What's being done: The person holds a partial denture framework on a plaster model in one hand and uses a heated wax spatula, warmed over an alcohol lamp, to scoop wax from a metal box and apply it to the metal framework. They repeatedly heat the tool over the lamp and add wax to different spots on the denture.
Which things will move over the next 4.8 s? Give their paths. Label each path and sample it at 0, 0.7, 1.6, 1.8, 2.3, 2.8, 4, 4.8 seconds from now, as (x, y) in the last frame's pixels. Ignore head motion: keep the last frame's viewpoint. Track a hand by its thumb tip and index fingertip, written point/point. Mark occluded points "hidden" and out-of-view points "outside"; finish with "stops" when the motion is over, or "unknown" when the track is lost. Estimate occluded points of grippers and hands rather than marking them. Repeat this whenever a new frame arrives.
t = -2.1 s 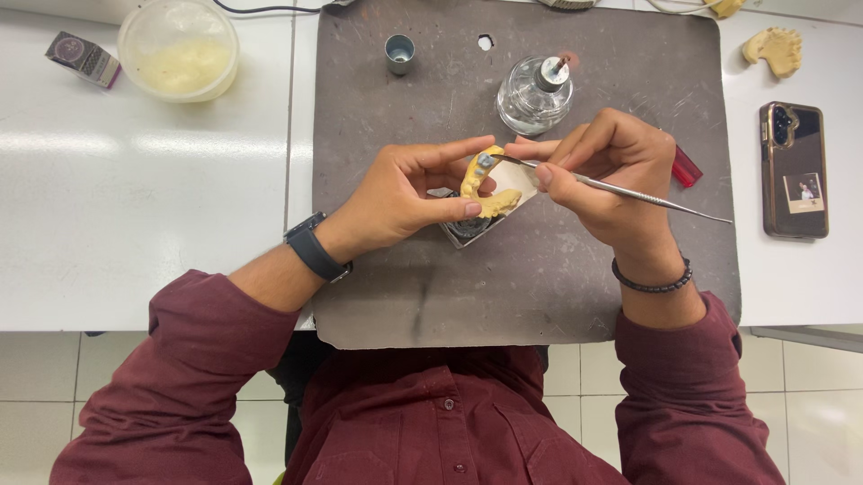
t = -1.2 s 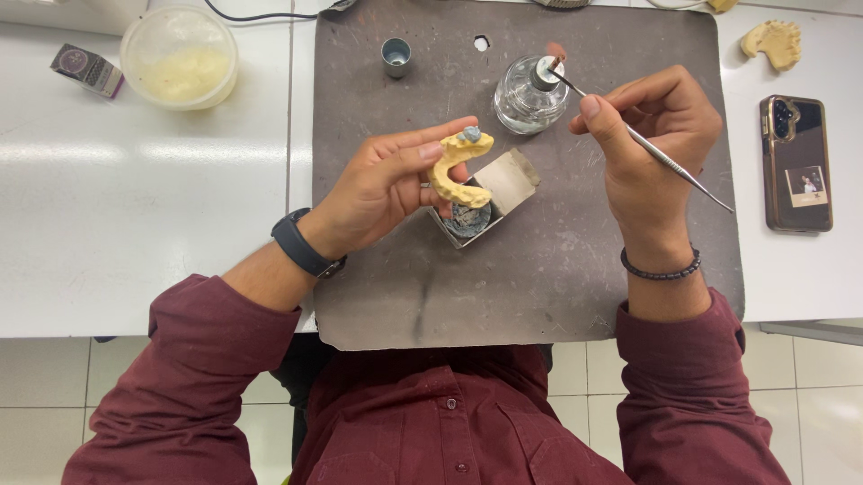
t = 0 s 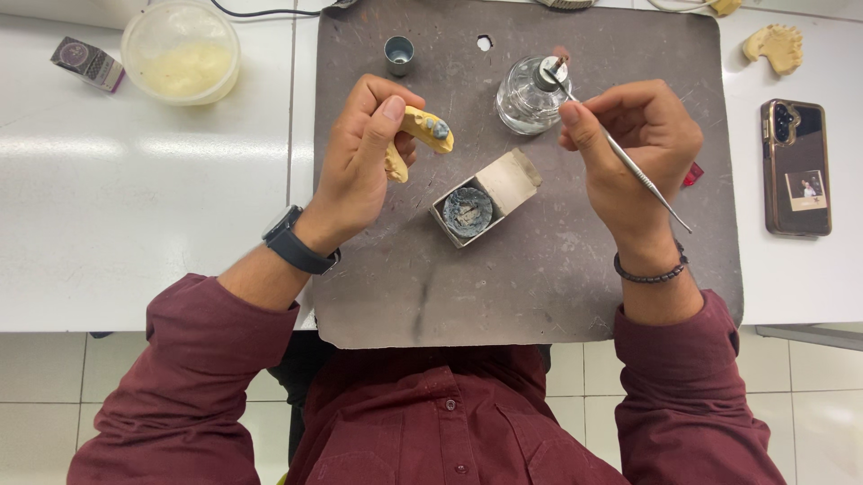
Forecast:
yellow plaster dental model with blue wax: (415, 129) (403, 136) (410, 132) (409, 130) (413, 123) (446, 159) (449, 203) (448, 203)
metal wax spatula: (619, 151) (604, 144) (599, 181) (568, 221) (550, 218) (604, 179) (577, 228) (573, 224)
left hand: (394, 104)/(414, 112) (376, 105)/(404, 118) (384, 102)/(418, 111) (378, 94)/(418, 108) (384, 88)/(422, 100) (438, 119)/(457, 132) (461, 162)/(465, 181) (461, 161)/(462, 181)
right hand: (571, 106)/(592, 106) (577, 112)/(590, 112) (532, 174)/(542, 159) (508, 225)/(525, 220) (502, 210)/(517, 210) (539, 174)/(554, 164) (491, 218)/(522, 224) (488, 213)/(516, 219)

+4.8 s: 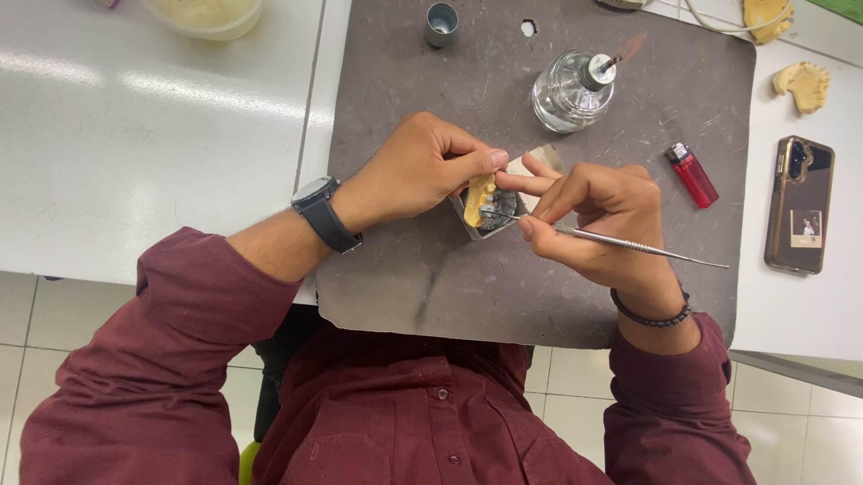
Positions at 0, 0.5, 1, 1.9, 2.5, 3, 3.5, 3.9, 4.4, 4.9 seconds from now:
yellow plaster dental model with blue wax: (479, 197) (480, 193) (481, 217) (485, 187) (480, 147) (481, 147) (480, 146) (479, 145) (481, 155) (484, 178)
metal wax spatula: (607, 240) (698, 174) (740, 149) (718, 147) (687, 145) (675, 147) (666, 184) (586, 228) (633, 225) (608, 237)
left hand: (502, 158)/(494, 177) (499, 157)/(502, 174) (497, 180)/(503, 191) (489, 150)/(500, 155) (478, 111)/(488, 120) (480, 111)/(487, 120) (480, 109)/(487, 118) (479, 106)/(482, 117) (482, 117)/(488, 126) (494, 146)/(502, 149)
right hand: (522, 215)/(551, 226) (652, 127)/(674, 141) (711, 97)/(724, 108) (692, 102)/(704, 105) (661, 101)/(672, 111) (646, 107)/(662, 115) (607, 141)/(626, 146) (530, 208)/(558, 215) (559, 197)/(585, 205) (539, 205)/(562, 212)

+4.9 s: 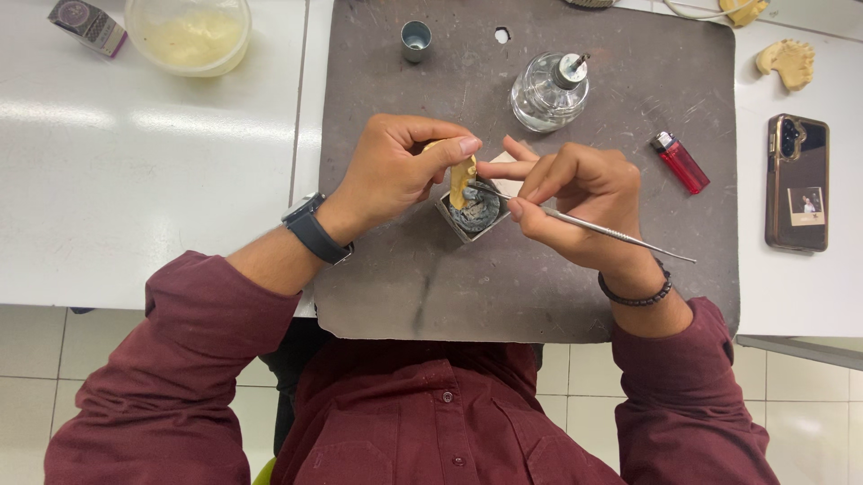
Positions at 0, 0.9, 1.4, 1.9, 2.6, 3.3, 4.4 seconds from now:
yellow plaster dental model with blue wax: (461, 176) (459, 177) (459, 177) (457, 177) (460, 179) (458, 216) (453, 137)
metal wax spatula: (584, 224) (573, 230) (577, 229) (570, 230) (586, 226) (628, 171) (651, 135)
left hand: (467, 144)/(477, 147) (464, 145)/(474, 146) (466, 146)/(474, 147) (463, 145)/(473, 147) (466, 146)/(473, 149) (466, 179)/(482, 185) (442, 110)/(455, 110)
right hand: (514, 198)/(537, 203) (504, 203)/(532, 213) (509, 197)/(532, 210) (502, 204)/(529, 214) (518, 193)/(542, 204) (585, 125)/(610, 140) (626, 97)/(633, 98)

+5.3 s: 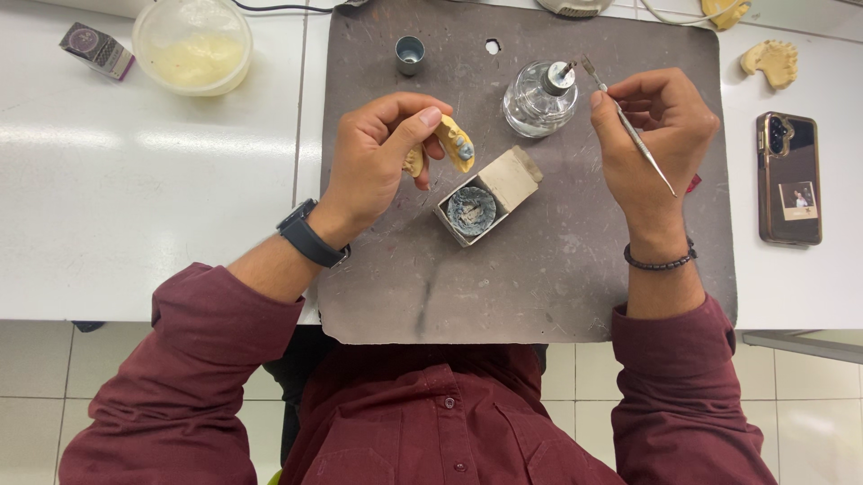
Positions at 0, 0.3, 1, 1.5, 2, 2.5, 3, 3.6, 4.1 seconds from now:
yellow plaster dental model with blue wax: (448, 139) (440, 110) (441, 109) (470, 143) stops
metal wax spatula: (630, 128) (613, 185) (551, 215) (606, 183) (598, 194) (595, 194) (594, 190) (592, 194) (607, 193)
left hand: (428, 113)/(449, 114) (415, 97)/(430, 88) (414, 97)/(429, 86) (451, 133)/(459, 124) (455, 140)/(460, 134) stops
right hand: (602, 96)/(616, 99) (537, 176)/(563, 180) (507, 207)/(523, 202) (544, 154)/(568, 160) (532, 157)/(556, 165) (529, 156)/(553, 166) (530, 153)/(554, 161) (527, 157)/(550, 164) (538, 157)/(562, 171)

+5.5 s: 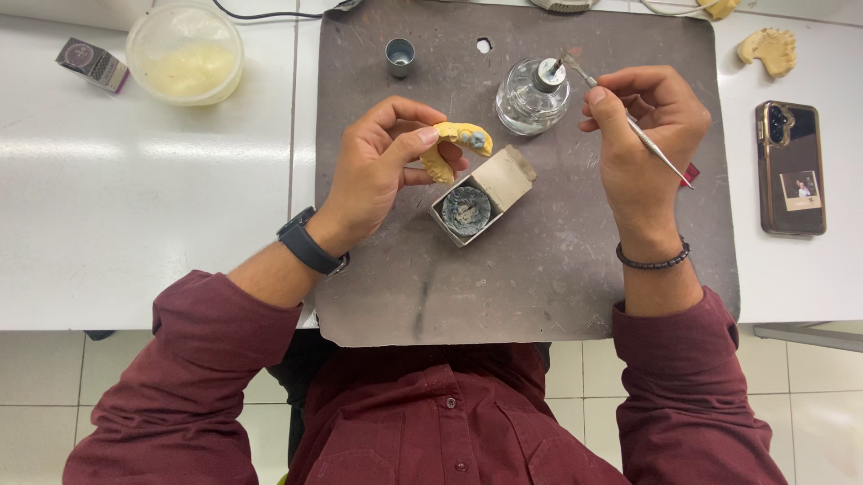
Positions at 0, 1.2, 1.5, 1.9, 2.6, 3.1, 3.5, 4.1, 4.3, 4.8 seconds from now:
yellow plaster dental model with blue wax: (452, 141) (466, 142) (467, 144) (429, 104) (436, 108) (482, 163) stops
metal wax spatula: (630, 123) (626, 121) (629, 121) (555, 200) (564, 206) (603, 181) (606, 190) stops
left hand: (428, 130)/(440, 120) (458, 171)/(463, 97) (460, 179)/(462, 91) (432, 133)/(414, 58) (440, 141)/(423, 64) (476, 197)/(488, 120) stops
right hand: (596, 87)/(603, 82) (603, 91)/(609, 92) (607, 91)/(613, 90) (506, 206)/(521, 199) (509, 200)/(525, 199) (541, 156)/(566, 162) (539, 161)/(565, 170) (534, 160)/(562, 171) (539, 160)/(564, 164) (531, 162)/(555, 166)

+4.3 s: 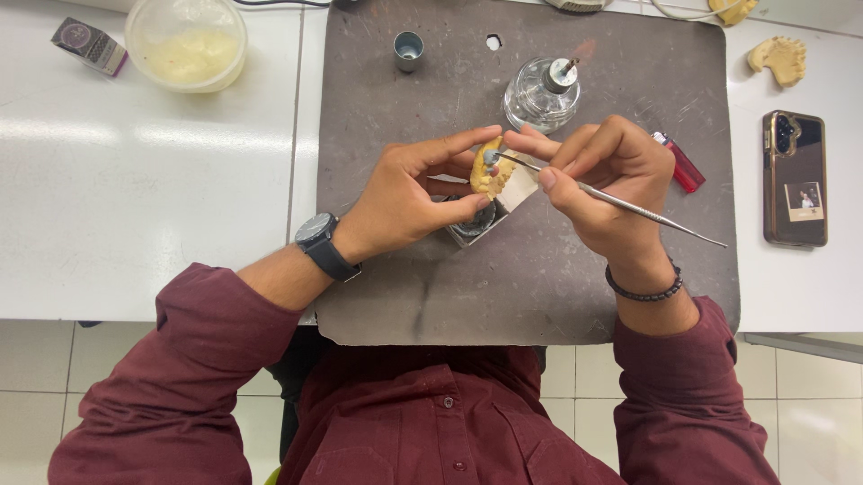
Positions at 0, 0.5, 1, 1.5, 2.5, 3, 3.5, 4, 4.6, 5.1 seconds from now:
yellow plaster dental model with blue wax: (491, 168) (489, 168) (484, 167) (478, 166) (446, 119) (453, 123) (485, 165) stops
metal wax spatula: (611, 199) (607, 199) (660, 157) (630, 127) (560, 226) (577, 213) (612, 194) (607, 203) stops
left hand: (481, 203)/(497, 127) (481, 204)/(496, 128) (477, 197)/(486, 116) (461, 187)/(480, 115) (452, 148)/(440, 69) (458, 154)/(446, 76) (481, 199)/(492, 125) (482, 204)/(496, 131) stops
right hand: (547, 167)/(572, 172) (539, 168)/(563, 174) (604, 110)/(632, 117) (606, 98)/(614, 95) (503, 216)/(521, 215) (522, 205)/(537, 208) (544, 171)/(568, 180) (539, 172)/(562, 176) stops

